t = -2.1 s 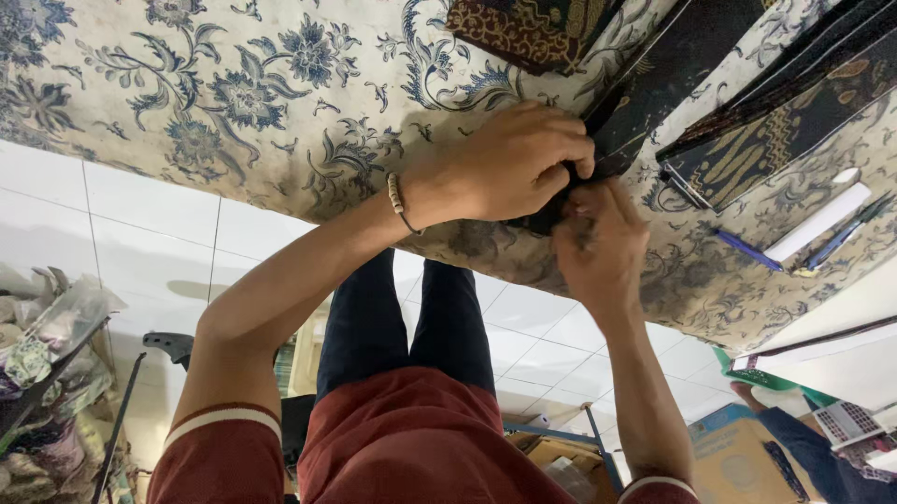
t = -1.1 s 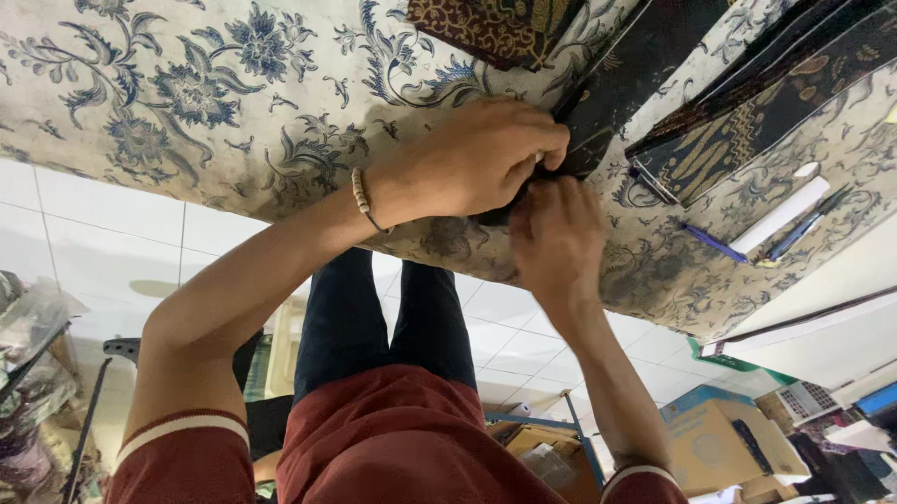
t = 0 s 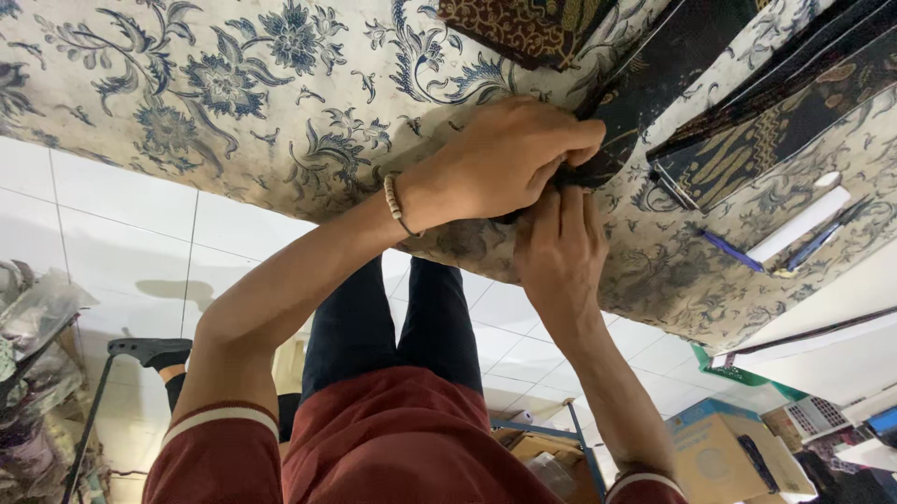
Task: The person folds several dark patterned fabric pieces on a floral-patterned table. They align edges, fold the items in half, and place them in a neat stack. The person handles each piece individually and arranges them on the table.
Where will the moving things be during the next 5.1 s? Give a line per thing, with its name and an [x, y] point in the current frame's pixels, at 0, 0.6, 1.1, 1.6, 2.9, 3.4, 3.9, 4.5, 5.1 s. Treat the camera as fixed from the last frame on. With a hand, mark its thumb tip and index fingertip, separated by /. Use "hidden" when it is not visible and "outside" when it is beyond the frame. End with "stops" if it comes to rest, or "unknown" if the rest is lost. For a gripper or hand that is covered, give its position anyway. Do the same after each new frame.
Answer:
left hand: [557, 150]/[565, 157] [559, 180]/[573, 165] [547, 141]/[570, 145] [541, 172]/[563, 176] [549, 184]/[568, 170] [560, 143]/[569, 147] [532, 179]/[560, 175] [563, 140]/[567, 141] [537, 174]/[561, 173]
right hand: [534, 212]/[543, 194] [600, 213]/[593, 199] [535, 210]/[547, 187] [572, 209]/[569, 193] [588, 216]/[584, 201] [533, 209]/[546, 190] [573, 216]/[570, 198] [527, 212]/[546, 186] [569, 213]/[567, 200]

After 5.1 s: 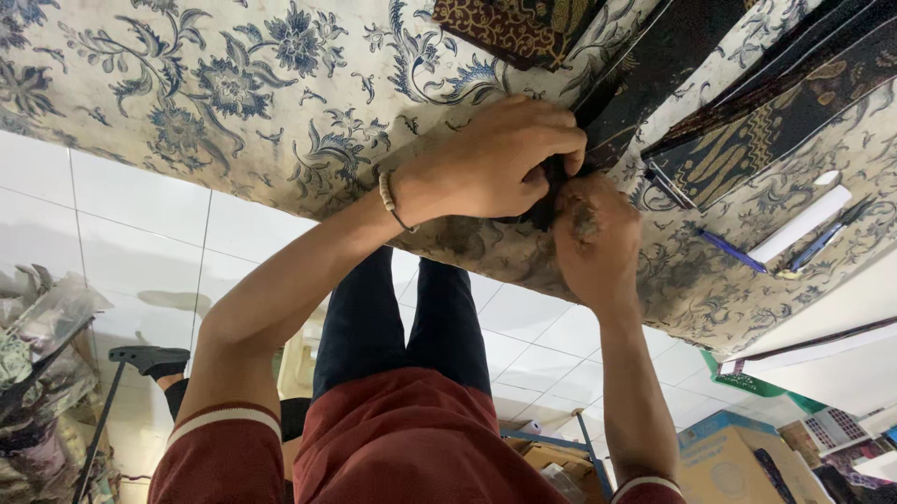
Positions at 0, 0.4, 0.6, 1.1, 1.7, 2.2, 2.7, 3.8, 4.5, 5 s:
bunch of dark batik pieces with white edging: [642, 78] [628, 87] [619, 103] [593, 107] outside outside [744, 138] [751, 76] [744, 37] [744, 37]
small white tailor's chalk: [827, 178] [827, 178] [827, 178] [827, 178] [827, 178] [827, 178] [827, 178] [827, 178] [819, 145] [684, 83]
left hand: [535, 174]/[559, 172] [574, 153]/[580, 121] [574, 161]/[585, 114] [570, 128]/[554, 98] unknown
right hand: [567, 213]/[565, 199] [598, 171]/[651, 128] [577, 172]/[679, 89] [637, 168]/[685, 118] outside outside [754, 325]/[729, 286] [703, 212]/[697, 195] [835, 152]/[853, 154] [738, 99]/[737, 101]

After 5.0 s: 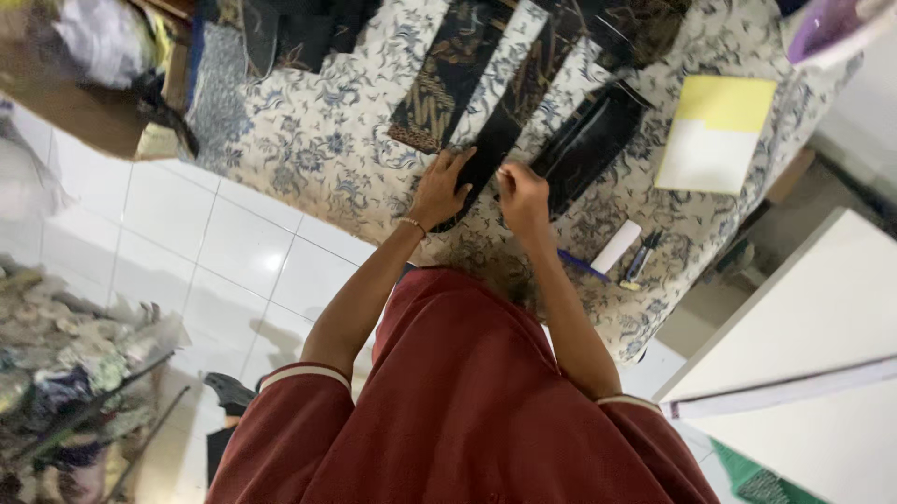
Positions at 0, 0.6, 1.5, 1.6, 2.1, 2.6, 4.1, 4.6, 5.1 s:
bunch of dark batik strips with brown motifs: [507, 119] [499, 110] [498, 119] [492, 118] [371, 178] [427, 108] [430, 94] stops
small white tailor's chalk: [500, 171] [498, 194] [496, 228] [494, 254] stops
left hand: [469, 186]/[472, 147] [461, 189]/[464, 147] [492, 146]/[502, 131] [482, 162]/[495, 137] [387, 125]/[391, 97] [452, 39]/[448, 14] outside outside outside
right hand: [507, 172]/[508, 174] [482, 168]/[478, 155] [492, 232]/[520, 203] [471, 226]/[533, 165] [362, 201]/[385, 168] [405, 149]/[425, 147] [405, 200]/[405, 203] [407, 209]/[408, 211] [403, 209]/[401, 213]

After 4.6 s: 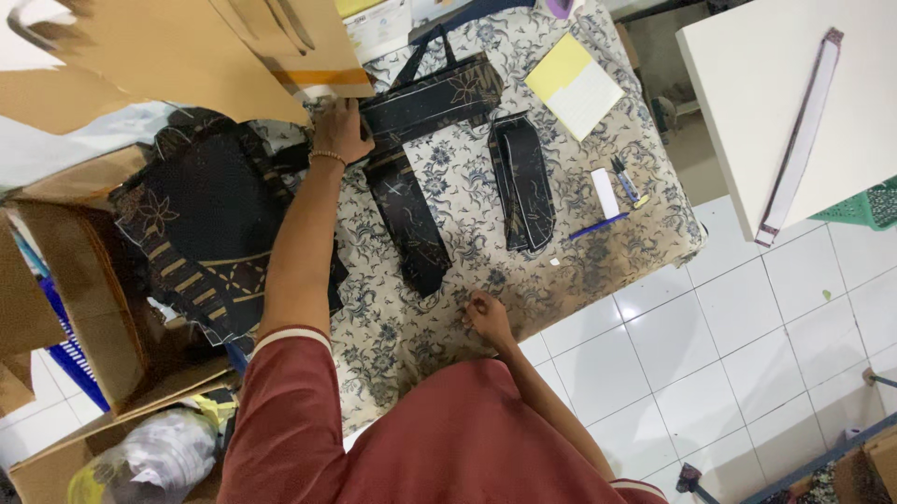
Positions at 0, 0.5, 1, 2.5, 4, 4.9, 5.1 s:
bunch of black strips with gold-striped ends: [421, 106] [421, 106] [433, 97] [475, 255] [455, 257] [447, 256] [447, 255]
left hand: [373, 141]/[350, 96] [371, 149]/[351, 96] [381, 143]/[372, 107] [491, 311]/[469, 282] [474, 297]/[484, 287] stops
right hand: [468, 303]/[469, 304] [466, 306]/[467, 310] [466, 300]/[467, 305] [485, 162]/[472, 161] [502, 294]/[499, 293] [498, 311]/[490, 301] [498, 310]/[489, 303]

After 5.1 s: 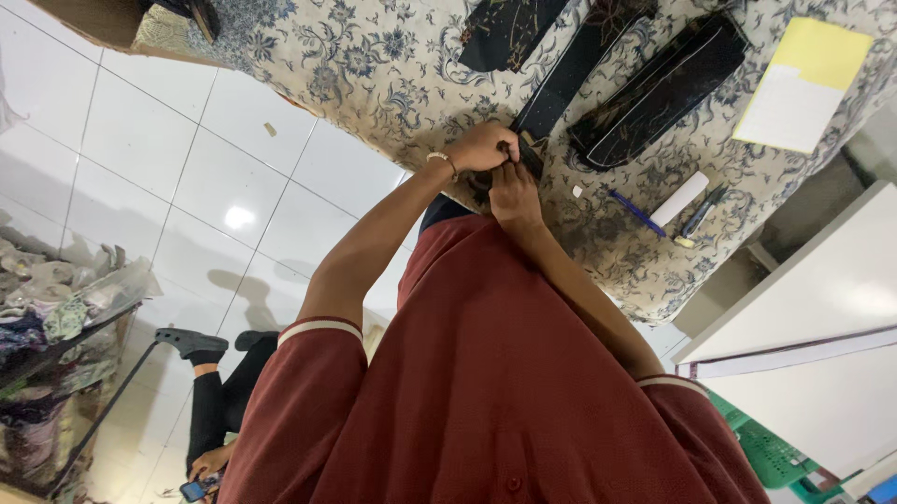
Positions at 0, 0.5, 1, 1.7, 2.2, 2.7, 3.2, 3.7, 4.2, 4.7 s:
left hand: [500, 154]/[514, 160] [504, 164]/[516, 158] [505, 141]/[503, 135] [502, 154]/[503, 149] [509, 146]/[509, 139] [511, 154]/[506, 135] [518, 170]/[510, 128] [511, 160]/[510, 114] [499, 141]/[505, 148] [497, 154]/[514, 155]
right hand: [497, 183]/[499, 170] [529, 162]/[530, 160] [493, 189]/[502, 173] [520, 176]/[519, 170] [530, 172]/[536, 169] [542, 149]/[558, 135] [544, 132]/[545, 128] [535, 110]/[539, 94] [484, 192]/[490, 175] [521, 173]/[524, 164]

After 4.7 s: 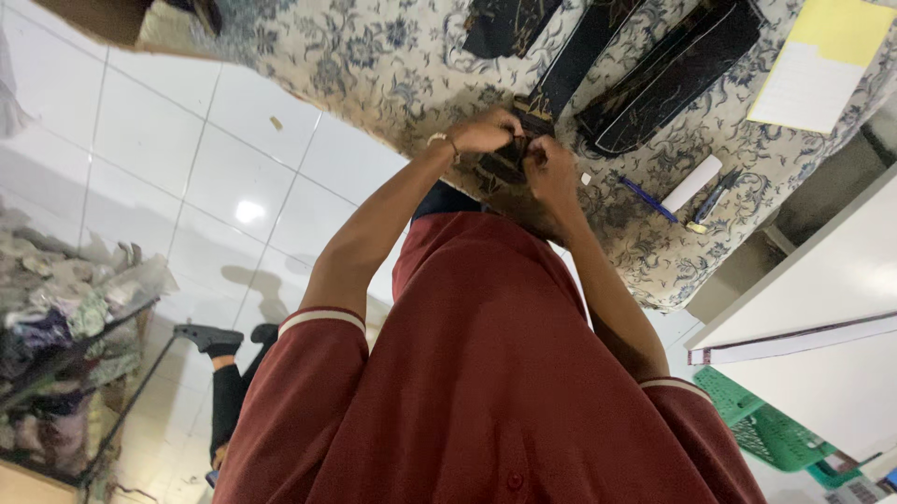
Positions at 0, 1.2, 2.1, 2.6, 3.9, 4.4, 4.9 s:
bunch of black strips with gold-striped ends: [572, 63] [589, 71] [589, 70] [588, 72] [591, 67] [593, 67] [584, 70]
left hand: [503, 139]/[520, 140] [515, 155]/[530, 150] [522, 151]/[529, 152] [534, 137]/[533, 109] [538, 140]/[532, 112] [524, 139]/[525, 141] [532, 138]/[529, 113]
right hand: [527, 158]/[531, 149] [544, 163]/[550, 155] [531, 174]/[531, 171] [522, 184]/[525, 180] [517, 190]/[526, 176] [518, 182]/[525, 176] [570, 141]/[571, 142]

